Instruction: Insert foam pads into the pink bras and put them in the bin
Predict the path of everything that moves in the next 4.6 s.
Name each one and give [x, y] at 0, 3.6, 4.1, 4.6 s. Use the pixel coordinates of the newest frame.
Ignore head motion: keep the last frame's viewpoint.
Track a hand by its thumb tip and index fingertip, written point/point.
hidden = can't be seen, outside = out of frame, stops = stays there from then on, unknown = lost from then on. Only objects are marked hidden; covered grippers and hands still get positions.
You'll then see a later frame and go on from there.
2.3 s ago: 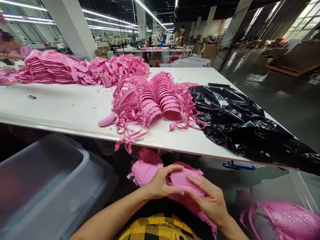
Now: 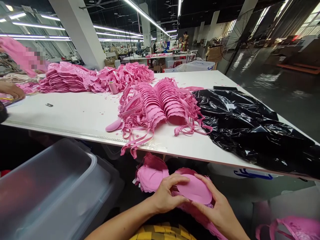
pink oval foam pad: [194, 189] hidden hidden [191, 177]
pink oval foam pad: [114, 125] [107, 125] [111, 130] [108, 127]
left hand: [191, 204]/[190, 181] [108, 128]/[108, 127] [106, 130]/[107, 131] [104, 127]/[97, 125]

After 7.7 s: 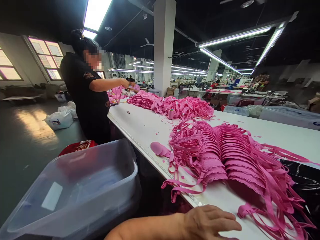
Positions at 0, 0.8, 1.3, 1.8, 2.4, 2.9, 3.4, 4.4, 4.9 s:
pink oval foam pad: hidden hidden outside [248, 226] [249, 228] [251, 235] outside outside outside
left hand: outside/[232, 238] [188, 196]/[199, 192] outside/[268, 229] [245, 219]/[239, 209] [242, 219]/[244, 211] [244, 225]/[245, 211] [256, 231]/[258, 224] outside/[265, 218] [246, 232]/[254, 222]

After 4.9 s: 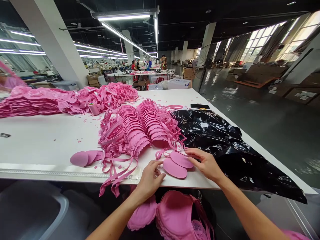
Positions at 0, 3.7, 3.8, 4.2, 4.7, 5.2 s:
pink oval foam pad: [79, 159] [57, 186] [82, 214] [158, 238] [168, 238] [167, 239]
left hand: [163, 174]/[165, 164] [53, 181]/[54, 178] [79, 203]/[81, 200] [155, 229]/[160, 224] outside/[161, 218] outside/[164, 239]
right hand: [188, 157]/[184, 153] [181, 217]/[176, 212] [178, 223]/[173, 222] outside/[162, 223] outside/[165, 228] outside/[165, 238]

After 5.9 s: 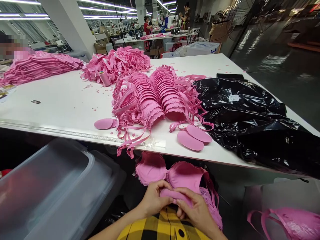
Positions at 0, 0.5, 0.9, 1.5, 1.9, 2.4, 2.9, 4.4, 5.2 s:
pink oval foam pad: [175, 197] [180, 199] [183, 199] [193, 203] [204, 189] [198, 190] [202, 192] [201, 193] [203, 195]
left hand: [176, 201]/[173, 194] [177, 214]/[182, 203] [174, 196]/[174, 199] [186, 192]/[185, 198] [193, 186]/[195, 189] [193, 185]/[195, 189] [202, 196]/[203, 189] [192, 188]/[193, 192] [194, 188]/[194, 193]
right hand: [176, 198]/[172, 192] [179, 197]/[179, 198] [175, 206]/[173, 196] [196, 204]/[189, 202] [215, 193]/[206, 189] [209, 197]/[200, 192] [211, 196]/[204, 193] [211, 198]/[203, 193] [202, 194]/[196, 185]

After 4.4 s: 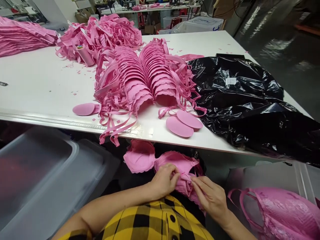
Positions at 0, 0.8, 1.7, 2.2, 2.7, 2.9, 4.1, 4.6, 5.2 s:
pink lace bra: [170, 167] [168, 164] [169, 165] [169, 163] [171, 175] [170, 174] [168, 166] stops
left hand: [177, 174]/[178, 177] [180, 174]/[179, 178] [178, 172]/[180, 176] [180, 175]/[181, 179] [179, 164]/[180, 157] [179, 164]/[181, 163] [177, 173]/[177, 176] [178, 177]/[174, 176] [175, 179]/[175, 184]
right hand: [195, 182]/[188, 178] [187, 179]/[182, 171] [188, 178]/[186, 170] [185, 176]/[181, 176] [185, 175]/[184, 176] [186, 175]/[184, 176] [183, 176]/[180, 176] [180, 178]/[182, 175] [178, 182]/[180, 182]

